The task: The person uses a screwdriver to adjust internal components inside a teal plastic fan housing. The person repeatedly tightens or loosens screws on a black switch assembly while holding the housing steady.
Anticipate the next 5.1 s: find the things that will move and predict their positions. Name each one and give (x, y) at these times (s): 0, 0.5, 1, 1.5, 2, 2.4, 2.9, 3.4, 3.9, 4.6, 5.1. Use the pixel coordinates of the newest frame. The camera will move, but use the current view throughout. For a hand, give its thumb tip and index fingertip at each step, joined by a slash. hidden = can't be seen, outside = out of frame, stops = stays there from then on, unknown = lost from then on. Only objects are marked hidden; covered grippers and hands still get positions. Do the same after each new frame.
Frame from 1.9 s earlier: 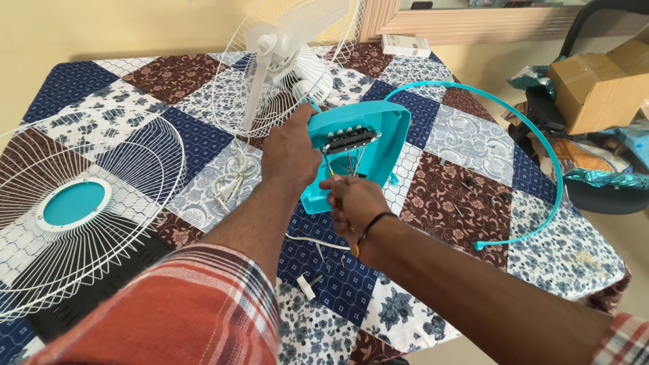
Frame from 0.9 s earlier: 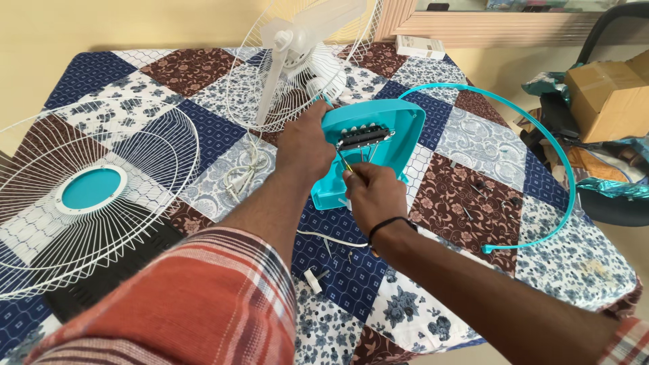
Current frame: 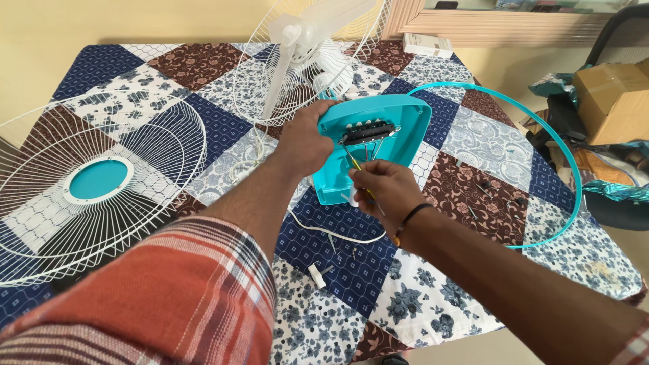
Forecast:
yellow-handled screwdriver: (358, 168) (355, 165) (351, 170) (353, 169) (354, 166) (353, 167) (345, 169) (349, 170) (344, 165) (343, 158) (351, 163)
left hand: (322, 143)/(339, 107) (329, 141)/(336, 109) (324, 138)/(333, 111) (322, 136)/(332, 113) (321, 138)/(333, 110) (323, 138)/(334, 110) (318, 136)/(330, 108) (314, 135)/(324, 115) (324, 133)/(327, 110) (323, 132)/(330, 112) (315, 137)/(323, 107)
right hand: (354, 172)/(355, 177) (355, 166)/(349, 171) (359, 160)/(337, 164) (346, 175)/(350, 175) (350, 169)/(354, 178) (351, 165)/(346, 182) (349, 158)/(333, 165) (341, 177)/(342, 181) (343, 169)/(345, 178) (346, 155)/(347, 165) (347, 166)/(351, 172)

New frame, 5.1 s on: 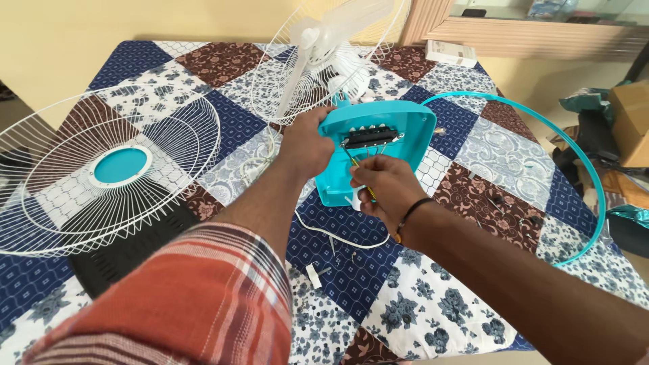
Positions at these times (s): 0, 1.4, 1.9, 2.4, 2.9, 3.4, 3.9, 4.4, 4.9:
right hand: (354, 170)/(357, 176) (365, 164)/(347, 172) (354, 172)/(363, 163) (354, 169)/(368, 174) (356, 165)/(356, 173) (347, 157)/(352, 162) (350, 174)/(352, 177) (368, 185)/(369, 177) (365, 182)/(365, 175)

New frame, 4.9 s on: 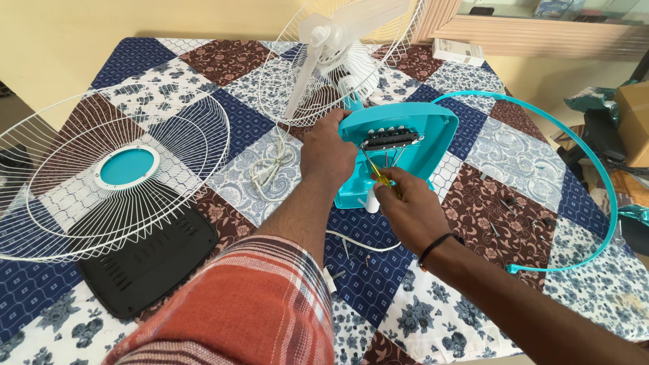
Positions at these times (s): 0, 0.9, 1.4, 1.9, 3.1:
right hand: (379, 186)/(378, 177) (376, 170)/(361, 185) (378, 172)/(384, 185) (380, 173)/(382, 176) (376, 172)/(382, 185)

